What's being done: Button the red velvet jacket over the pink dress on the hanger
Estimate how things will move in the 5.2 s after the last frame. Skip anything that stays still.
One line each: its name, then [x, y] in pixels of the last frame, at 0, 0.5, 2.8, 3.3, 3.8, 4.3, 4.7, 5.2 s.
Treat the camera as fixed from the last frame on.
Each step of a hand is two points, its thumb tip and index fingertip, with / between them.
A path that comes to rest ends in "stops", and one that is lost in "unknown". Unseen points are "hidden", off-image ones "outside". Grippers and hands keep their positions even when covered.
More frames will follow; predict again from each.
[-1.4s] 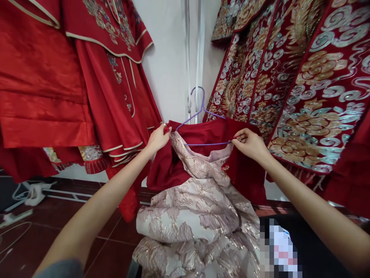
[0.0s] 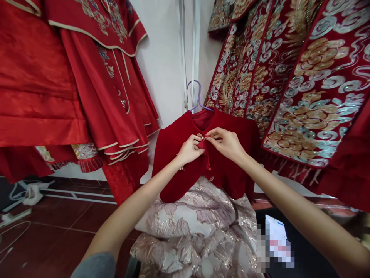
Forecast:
left hand: [204, 152]/[201, 142] [205, 150]/[200, 138] [182, 145]/[182, 150] [184, 156]/[184, 155] [188, 150]/[188, 150] [184, 149]/[185, 151] [188, 156]/[186, 152] [186, 155]/[187, 153]
right hand: [208, 139]/[207, 137] [209, 137]/[205, 135] [215, 164]/[212, 162] [200, 165]/[202, 159] [200, 173]/[201, 166] [189, 156]/[186, 152] stops

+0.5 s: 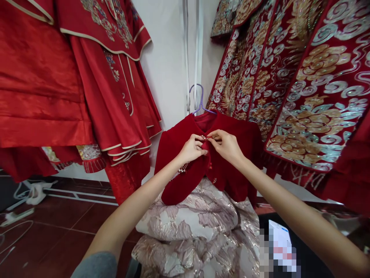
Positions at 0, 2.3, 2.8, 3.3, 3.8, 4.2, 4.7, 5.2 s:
left hand: [207, 152]/[202, 141] [185, 146]/[184, 152] [186, 158]/[186, 157] [190, 152]/[190, 152] [186, 151]/[187, 153] [190, 158]/[189, 153] [188, 157]/[190, 155] [185, 162]/[187, 162]
right hand: [211, 139]/[208, 138] [217, 166]/[214, 164] [202, 167]/[204, 161] [202, 175]/[203, 168] [191, 158]/[188, 154] [192, 156]/[188, 155] [193, 156]/[189, 154] [206, 167]/[202, 166]

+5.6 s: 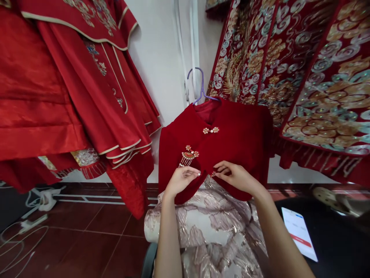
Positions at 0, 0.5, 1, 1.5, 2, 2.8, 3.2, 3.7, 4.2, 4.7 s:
left hand: [198, 175]/[200, 174] [204, 183]/[206, 177] [205, 183]/[207, 176] [205, 181]/[206, 179] [200, 182]/[202, 180] [204, 178]/[204, 176] [201, 178]/[203, 175] [202, 177]/[203, 176] [202, 177]/[202, 174] [202, 180]/[204, 178]
right hand: [216, 175]/[214, 171] [214, 178]/[210, 176] [215, 178]/[209, 176] [218, 179]/[211, 174] [213, 176]/[208, 170] [207, 174]/[203, 169] [205, 171]/[203, 168] [204, 172]/[203, 170] [223, 165]/[223, 166] [211, 176]/[210, 176]

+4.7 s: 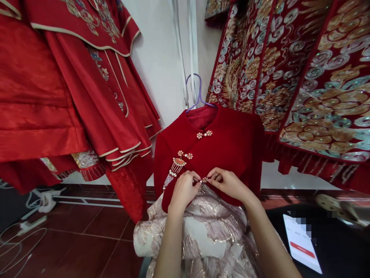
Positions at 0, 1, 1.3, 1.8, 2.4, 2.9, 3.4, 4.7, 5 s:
left hand: [200, 183]/[201, 181] [202, 180]/[203, 180] [204, 183]/[202, 181] [202, 181]/[200, 180] [203, 181]/[201, 180] [201, 182]/[201, 180] [187, 159]/[189, 156] [207, 136]/[205, 134] [208, 137]/[207, 136]
right hand: [209, 180]/[208, 179] [206, 178]/[204, 176] [206, 178]/[204, 177] [205, 177]/[203, 178] [205, 177]/[203, 178] [205, 178]/[203, 178] [216, 182]/[216, 181] [239, 186]/[238, 183] [239, 183]/[233, 178]

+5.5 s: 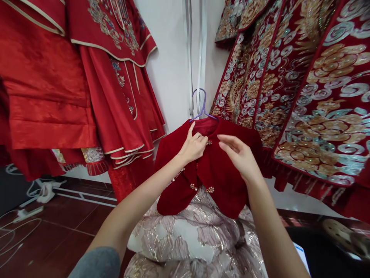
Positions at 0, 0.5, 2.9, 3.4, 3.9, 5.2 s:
pink brocade dress: [199, 236] [199, 236] [199, 236] [196, 213] [199, 213] [196, 222]
red velvet jacket: [209, 162] [208, 164] [168, 170] [168, 178] stops
left hand: [209, 145]/[209, 146] [206, 143]/[206, 141] [169, 133]/[166, 137] [175, 133]/[168, 137] [175, 137]/[171, 139] [181, 138]/[183, 145]
right hand: [219, 143]/[218, 137] [209, 127]/[214, 123] [246, 124]/[255, 136] [245, 124]/[252, 129] [237, 129]/[241, 126] unknown

